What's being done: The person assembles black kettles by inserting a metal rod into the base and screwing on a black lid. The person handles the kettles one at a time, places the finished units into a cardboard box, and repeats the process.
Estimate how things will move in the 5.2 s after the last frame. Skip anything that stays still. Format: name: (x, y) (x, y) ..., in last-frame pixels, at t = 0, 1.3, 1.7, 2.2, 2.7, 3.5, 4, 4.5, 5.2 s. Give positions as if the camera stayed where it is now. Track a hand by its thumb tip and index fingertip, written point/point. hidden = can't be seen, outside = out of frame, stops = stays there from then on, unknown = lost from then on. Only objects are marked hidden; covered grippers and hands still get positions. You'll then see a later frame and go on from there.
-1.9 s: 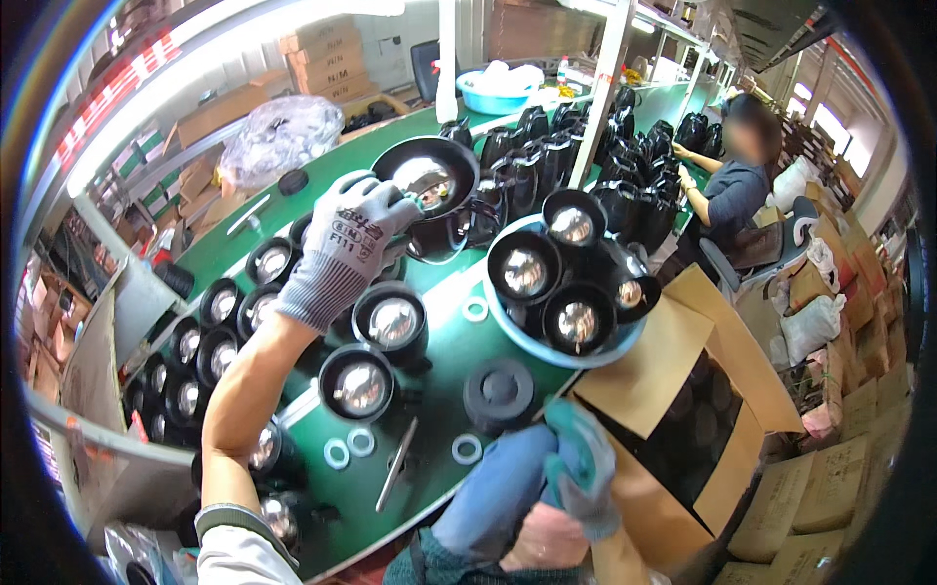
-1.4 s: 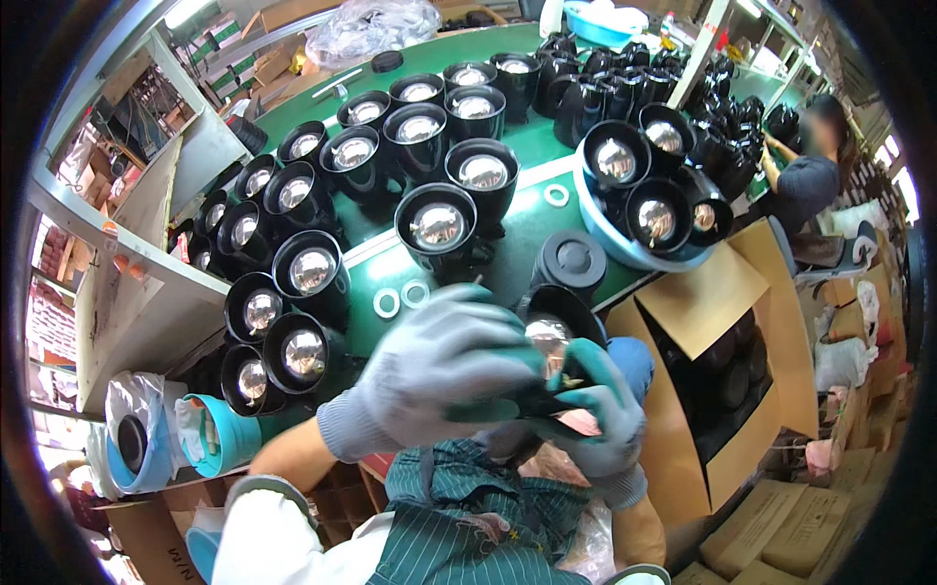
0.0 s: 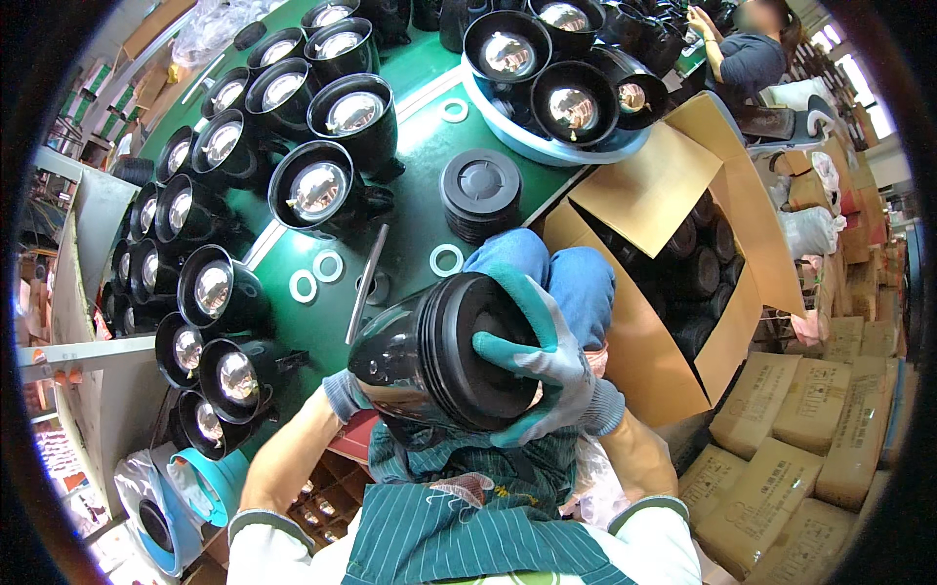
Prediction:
black kettle: (427, 360) (451, 349) (453, 341) (452, 342) (464, 344) (491, 398) (599, 423) (594, 389) (518, 380)
round black base lid: (486, 351) (562, 371) (563, 347) (568, 359) (581, 364) hidden hidden hidden (527, 363)
metal T-handle wrench: (367, 284) (367, 284) (367, 284) (367, 284) (367, 284) (367, 284) (367, 284) (367, 284) (490, 270)
left hand: (436, 385)/(448, 333) (392, 335)/(407, 301) (404, 322)/(409, 295) (402, 318)/(408, 288) (417, 321)/(426, 291) (467, 384)/(498, 350) (548, 486)/(635, 365) (487, 447)/(538, 394) (471, 323)/(462, 259)
right hand: (495, 444)/(470, 346) (539, 439)/(591, 298) (536, 417)/(566, 305) (560, 409)/(568, 292) (586, 414)/(600, 302) (593, 355)/(541, 337) (648, 389)/(605, 341) (706, 348)/(666, 296) (624, 345)/(585, 276)

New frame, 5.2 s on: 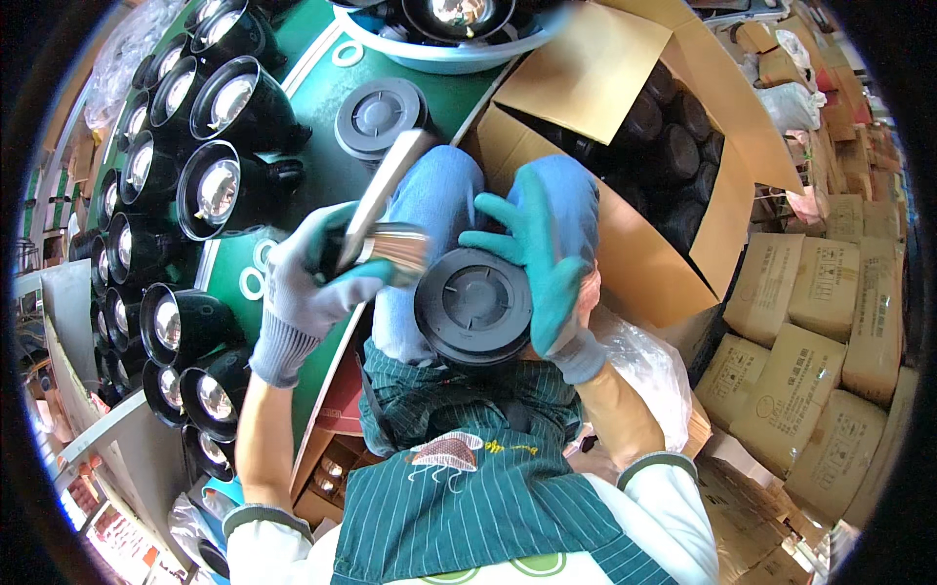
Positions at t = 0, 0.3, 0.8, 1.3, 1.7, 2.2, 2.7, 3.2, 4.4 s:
black kettle: (474, 322) (460, 350) stops
round black base lid: (474, 301) (458, 340) stops
metal T-handle wrench: (381, 212) (488, 269) (487, 302) (456, 292) (481, 304) (480, 319) (487, 334) (468, 274) (469, 318)
left hand: (391, 275)/(363, 207) (461, 330)/(461, 244) (424, 295)/(410, 224) (453, 224)/(481, 186) (585, 242)/(591, 251) (559, 210)/(552, 250) (638, 277)/(598, 331) (448, 311)/(422, 293) (456, 369)/(449, 285)
right hand: (574, 260)/(517, 183) (582, 211)/(518, 177) (564, 228)/(502, 278) (541, 420)/(528, 396) (428, 461)/(457, 440) (461, 465)/(484, 435) (407, 453)/(426, 432) (441, 463)/(408, 448) (558, 256)/(562, 307)

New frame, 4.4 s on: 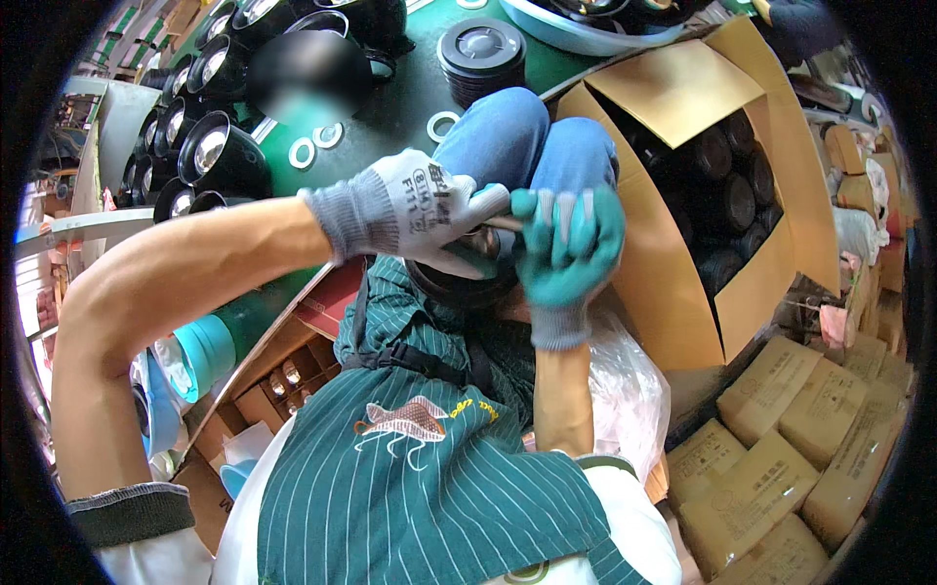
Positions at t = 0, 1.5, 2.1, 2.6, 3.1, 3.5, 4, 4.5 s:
black kettle: (461, 278) (461, 278) (477, 305) (508, 198) hidden outside outside outside
round black base lid: (463, 263) (463, 263) (485, 326) hidden hidden hidden hidden hidden
metal T-handle wrench: (498, 222) (512, 202) (373, 142) (361, 159) stops
left hand: (461, 279)/(490, 198) (497, 208)/(516, 149) (376, 166)/(355, 137) (377, 229)/(362, 166) unknown
right hand: (603, 196)/(589, 248) (493, 292)/(546, 243) (473, 361)/(523, 289) (596, 264)/(609, 194) (632, 159)/(594, 136) (618, 181)/(596, 179) (591, 151)/(576, 160) (577, 143)/(568, 149)

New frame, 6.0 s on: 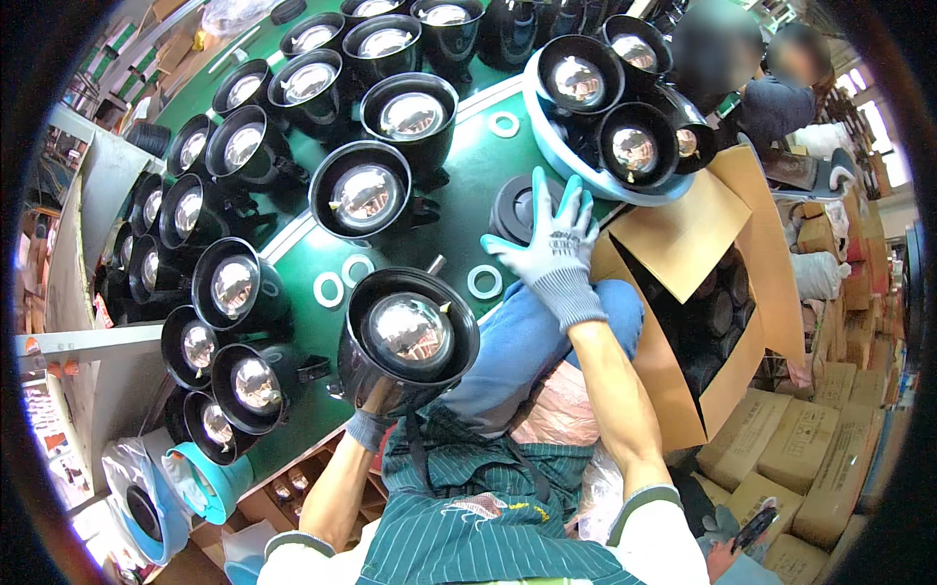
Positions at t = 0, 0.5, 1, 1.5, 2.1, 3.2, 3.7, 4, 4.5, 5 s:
metal T-handle wrench: (435, 268) (435, 268) (435, 268) (435, 268) (435, 268) (435, 268) (435, 268) (435, 268) (401, 291) (585, 390)
black kettle: (406, 344) (443, 362) (486, 381) (507, 391) (532, 369) (532, 392) (538, 401) (587, 377) (548, 419) (533, 424)
round black base lid: (527, 208) (499, 352) (591, 409) (616, 419) (644, 401) (634, 408) (606, 405) (589, 403) (562, 399) (542, 414)
left hand: (421, 379)/(419, 349) (455, 391)/(463, 354) (436, 372)/(459, 345) (454, 361)/(454, 325) (474, 331)/(471, 303) (485, 369)/(484, 334) (517, 390)/(536, 353) (534, 396)/(563, 353) (406, 316)/(387, 285) (540, 422)/(573, 365)
right hand: (495, 245)/(541, 175) (505, 441)/(486, 344) (561, 479)/(580, 398) (597, 454)/(628, 351) (625, 471)/(666, 369) (648, 431)/(635, 358) (632, 400)/(621, 353) (688, 367)/(663, 330) (616, 390)/(611, 342) (657, 364)/(624, 327)

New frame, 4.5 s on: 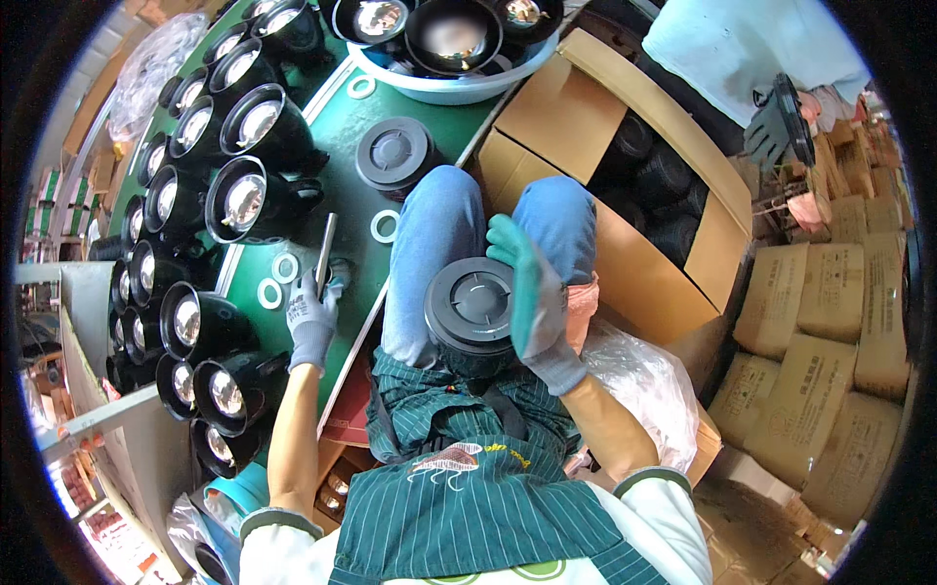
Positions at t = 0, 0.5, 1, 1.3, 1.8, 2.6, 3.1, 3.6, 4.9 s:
metal T-handle wrench: (325, 263) (482, 277) (466, 264) (463, 279) (470, 281) (472, 298) (492, 266) (492, 251) (332, 252)
round black base lid: (477, 303) (462, 326) (462, 326) (462, 326) (462, 326) (462, 326) hidden hidden (482, 320)
left hand: (341, 284)/(317, 264) (443, 330)/(460, 260) (587, 397)/(559, 275) (461, 331)/(414, 242) (414, 278)/(403, 226) (565, 245)/(565, 239) (482, 305)/(454, 277) (489, 309)/(461, 288) (345, 279)/(318, 256)
right hand: (517, 270)/(506, 225) (570, 229)/(520, 205) (442, 212)/(382, 209) (483, 210)/(439, 209) (528, 216)/(472, 232) (441, 435)/(436, 411) (427, 443)/(402, 411) (536, 289)/(510, 271) (481, 385)/(508, 297)

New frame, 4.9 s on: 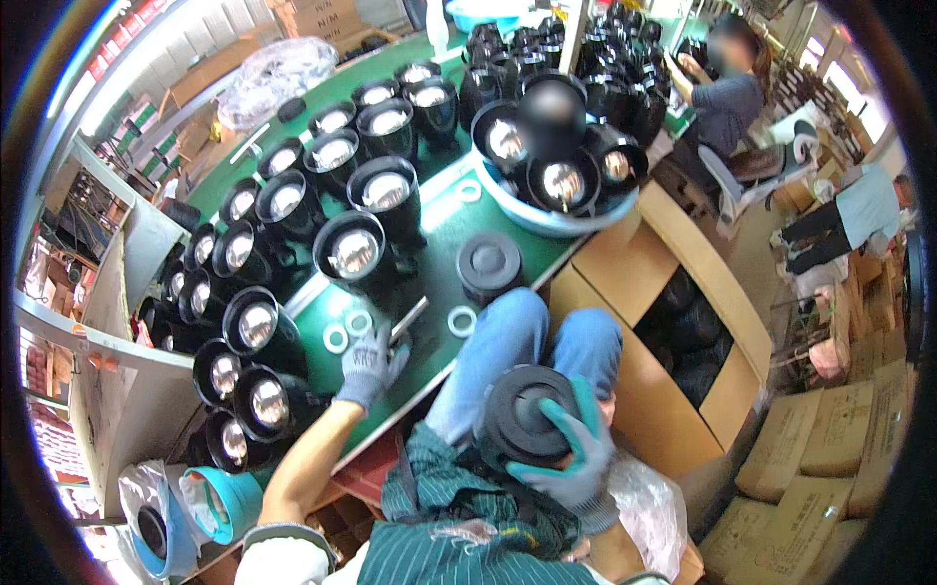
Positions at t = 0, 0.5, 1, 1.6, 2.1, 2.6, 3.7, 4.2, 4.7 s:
black kettle: (524, 420) (470, 272) (450, 4) (460, 60) (455, 51) (455, 51) hidden hidden hidden
black kettle: (389, 130) (389, 130) (389, 130) (389, 130) (389, 130) (387, 133) (466, 382) (427, 401) (439, 407)
round black base lid: (489, 262) (489, 262) (489, 262) (489, 262) (489, 262) (489, 262) (489, 262) (482, 260) (466, 366)
left hand: (406, 354)/(387, 326) (421, 329)/(394, 274) (437, 29)/(438, 4) (442, 55)/(457, 51) (388, 86)/(392, 75) (387, 126)/(390, 104) (411, 381)/(391, 338) (418, 386)/(414, 359) (436, 409)/(437, 366)
right hand: (518, 465)/(557, 400) (568, 281)/(528, 266) (620, 328)/(571, 309) (621, 318)/(575, 294) (628, 317)/(581, 293) (611, 318)/(568, 300) (510, 364)/(512, 336) (467, 294)/(475, 228) (458, 451)/(438, 337)

